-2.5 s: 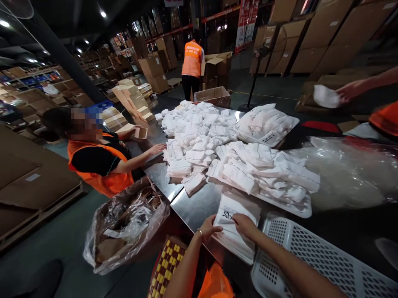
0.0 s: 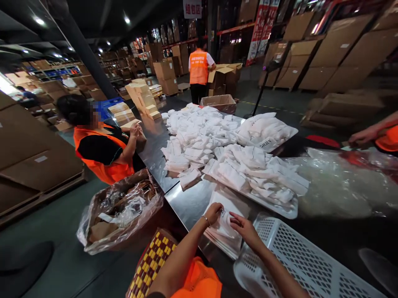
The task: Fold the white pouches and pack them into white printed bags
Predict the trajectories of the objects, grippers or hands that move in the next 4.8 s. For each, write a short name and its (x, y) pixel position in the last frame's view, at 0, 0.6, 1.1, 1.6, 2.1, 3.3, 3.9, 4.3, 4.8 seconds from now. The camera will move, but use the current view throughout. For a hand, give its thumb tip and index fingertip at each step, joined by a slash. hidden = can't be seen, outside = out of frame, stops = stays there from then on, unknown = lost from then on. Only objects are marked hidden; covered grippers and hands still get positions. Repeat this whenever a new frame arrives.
left hand: (220, 211)/(224, 212) (221, 213)/(224, 214) (222, 213)/(224, 214) (222, 213)/(224, 215) (222, 214)/(225, 216) (210, 234)/(214, 227) (215, 239)/(220, 232) stops

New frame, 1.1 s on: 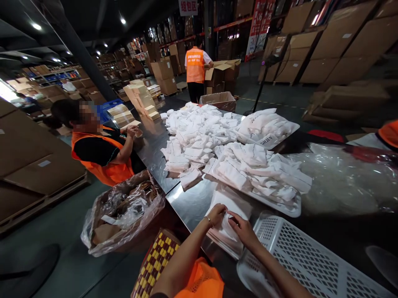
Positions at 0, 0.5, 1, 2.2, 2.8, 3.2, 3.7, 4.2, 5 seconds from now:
left hand: (224, 212)/(226, 214) (224, 213)/(226, 215) (224, 213)/(226, 215) (212, 234)/(216, 227) (218, 239)/(223, 232) (217, 240)/(221, 233) (218, 240)/(222, 233) (219, 247)/(223, 238) (219, 242)/(222, 237)
right hand: (229, 219)/(225, 212) (230, 217)/(226, 214) (235, 222)/(225, 215) (226, 228)/(229, 228) unknown

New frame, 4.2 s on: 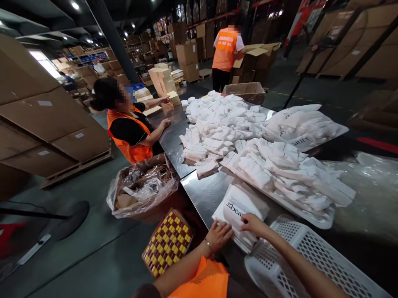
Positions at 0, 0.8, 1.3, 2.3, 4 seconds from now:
right hand: (244, 225)/(244, 224) (236, 233)/(236, 230) (252, 205)/(251, 207) (240, 220)/(236, 217) (251, 204)/(246, 196)

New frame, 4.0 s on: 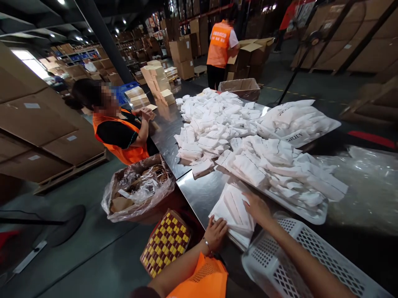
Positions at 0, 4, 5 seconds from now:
stack of white printed bags: (234, 214) (246, 218) (246, 218)
single white pouch: hidden (234, 200) (259, 214)
left hand: (224, 233)/(228, 226) (233, 212)/(234, 211) (254, 224)/(261, 214)
right hand: (247, 203)/(242, 194) outside unknown

